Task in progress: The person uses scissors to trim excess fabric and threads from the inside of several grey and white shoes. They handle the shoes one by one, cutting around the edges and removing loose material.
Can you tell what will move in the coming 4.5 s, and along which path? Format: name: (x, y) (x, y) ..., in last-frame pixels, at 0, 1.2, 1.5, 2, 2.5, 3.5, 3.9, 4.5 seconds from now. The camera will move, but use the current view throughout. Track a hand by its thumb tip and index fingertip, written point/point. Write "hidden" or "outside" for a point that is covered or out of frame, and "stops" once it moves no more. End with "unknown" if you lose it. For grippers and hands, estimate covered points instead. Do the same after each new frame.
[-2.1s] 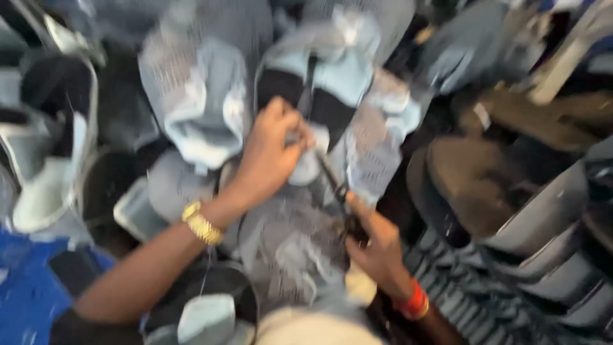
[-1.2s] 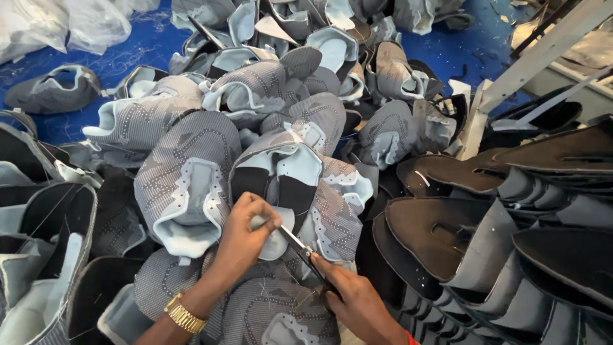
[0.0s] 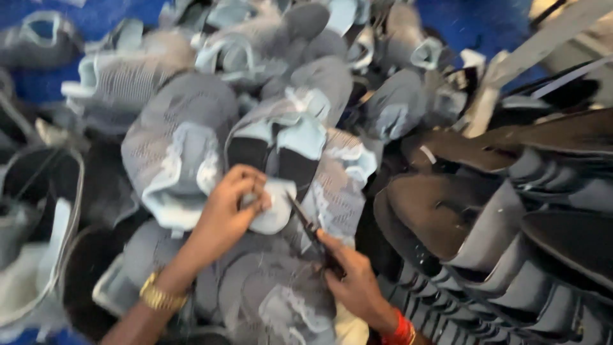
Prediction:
black-handled scissors: (312, 230) (304, 226) (312, 219) (316, 205) (310, 209) (328, 206) (317, 213) (405, 206)
grey knit shoe upper: (276, 158) (267, 162) (266, 161) (270, 156) (270, 158) (273, 166) (301, 168) (132, 155)
left hand: (268, 201)/(259, 197) (258, 182)/(249, 178) (261, 190)/(254, 187) (247, 182)/(233, 156) (247, 192)/(232, 155) (246, 167)/(221, 133) (267, 166)/(256, 156) (174, 138)/(212, 108)
right hand: (329, 271)/(321, 231) (324, 261)/(312, 226) (326, 254)/(320, 219) (326, 241)/(324, 206) (322, 244)/(319, 210) (330, 242)/(335, 209) (317, 247)/(323, 215) (368, 227)/(405, 213)

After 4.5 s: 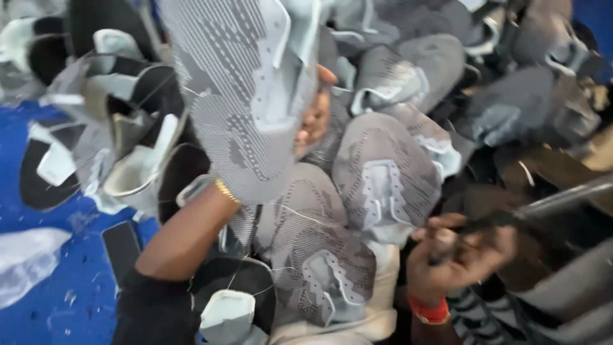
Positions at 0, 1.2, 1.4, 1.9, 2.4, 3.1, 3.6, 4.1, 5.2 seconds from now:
black-handled scissors: (503, 218) (255, 234) (286, 210) (326, 168) (359, 183) (346, 170) (357, 167) (369, 169) (369, 167)
grey knit shoe upper: (249, 86) (305, 81) (315, 71) (367, 83) (373, 95) (359, 83) (365, 78) (358, 77) hidden
left hand: (291, 79)/(332, 57) (294, 144)/(321, 143) (302, 154)/(320, 152) (303, 122)/(315, 97) (333, 105)/(333, 118) (329, 105)/(331, 117) (325, 101)/(327, 116) (319, 106)/(331, 102) (315, 43)/(297, 12)
right hand: (449, 225)/(498, 225) (287, 248)/(269, 232) (286, 248)/(286, 215) (328, 191)/(333, 169) (348, 198)/(364, 182) (347, 192)/(353, 171) (359, 187)/(365, 168) (346, 191)/(362, 171) (349, 185)/(379, 167)

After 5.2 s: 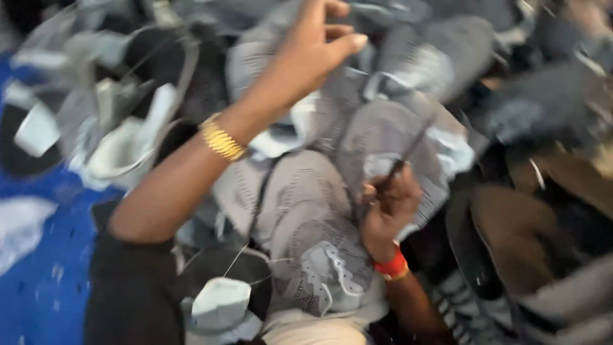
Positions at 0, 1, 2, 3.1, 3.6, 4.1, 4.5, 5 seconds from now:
black-handled scissors: (396, 171) (457, 232) (427, 247) (500, 268) (488, 266) (480, 264) (512, 245) (532, 231)
grey knit shoe upper: (426, 62) (426, 62) (441, 85) (412, 172) (445, 154) stops
grey knit shoe upper: (587, 34) (587, 34) (587, 34) (587, 34) (587, 34) (574, 51) (386, 56) (373, 144)
left hand: (359, 37)/(343, 2) (416, 138)/(430, 114) (507, 45)/(503, 46) (569, 139)/(607, 124) (584, 101)/outside (570, 103)/(576, 77) (425, 111)/(419, 57) (375, 213)/(344, 197)
right hand: (372, 187)/(407, 172) (416, 245)/(458, 238) (404, 250)/(443, 249) (468, 273)/(504, 274) unknown

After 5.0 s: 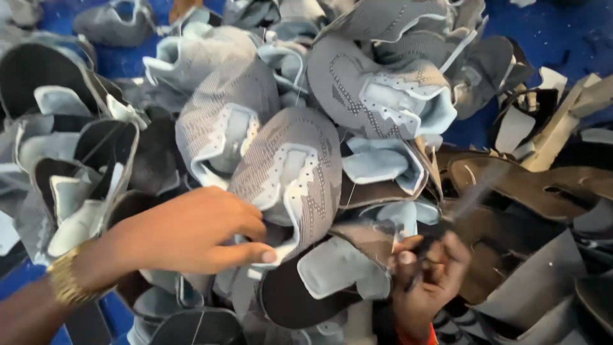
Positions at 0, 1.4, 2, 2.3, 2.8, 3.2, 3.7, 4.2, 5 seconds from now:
black-handled scissors: (441, 230) (381, 212) (267, 140) (258, 90) (273, 58) (265, 49) (287, 64) (361, 175) (305, 210)
grey knit shoe upper: (287, 182) (237, 122) stops
grey knit shoe upper: (378, 88) hidden (218, 16) (222, 17) (189, 22) (206, 26) (181, 39) (240, 123) (228, 141)
right hand: (410, 253)/(449, 234) (362, 248)/(392, 217) (294, 153)/(261, 146) (285, 89)/(255, 104) (276, 95)/(275, 76) (292, 62)/(264, 62) (321, 93)/(290, 69) (374, 245)/(350, 178) (343, 250)/(298, 208)

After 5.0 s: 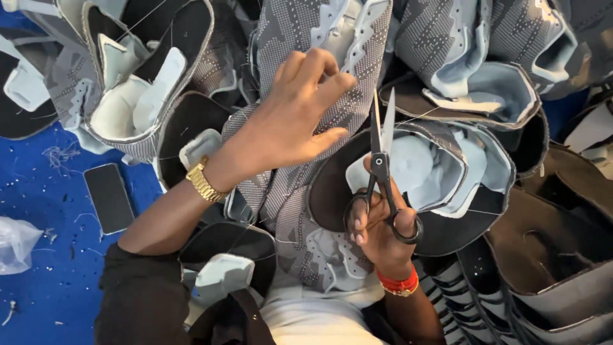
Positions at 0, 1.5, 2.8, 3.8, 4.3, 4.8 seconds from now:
black-handled scissors: (379, 163) (349, 155) (345, 147) (402, 182) (381, 210) (359, 197)
grey knit shoe upper: (326, 62) (331, 66) (335, 65) (388, 84) (395, 108) (389, 110)
left hand: (332, 126)/(352, 86) (333, 81)/(322, 81) (307, 84)/(298, 88) (345, 146)/(370, 132) (355, 153)/(359, 127) (330, 131)/(336, 129)
right hand: (417, 214)/(366, 159) (385, 197)/(342, 161) (371, 196)/(342, 153) (364, 211)/(399, 178) (387, 269)/(381, 205) (387, 248)/(361, 201)

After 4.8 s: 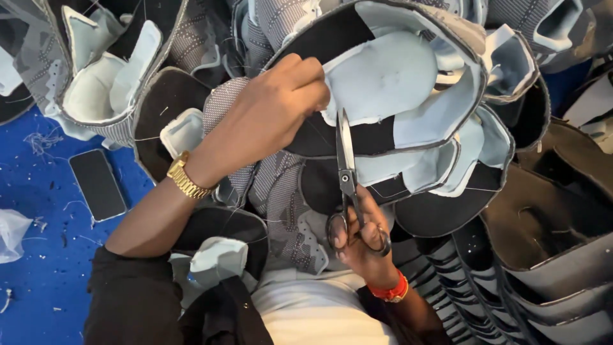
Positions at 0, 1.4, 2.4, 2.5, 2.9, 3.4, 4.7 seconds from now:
black-handled scissors: (347, 178) (334, 148) (370, 168) (386, 155) (387, 132) (377, 134) (378, 127)
left hand: (311, 108)/(317, 105) (309, 80)/(307, 77) (366, 56)/(372, 46) (365, 54)/(373, 43) (359, 65)/(359, 63) (353, 71)/(354, 67) (366, 55)/(391, 29)
right hand: (376, 230)/(350, 181) (354, 202)/(338, 164) (380, 233)/(370, 182) (406, 223)/(383, 169) (406, 185)/(385, 151) (407, 183)/(380, 152) (405, 178)/(379, 150)

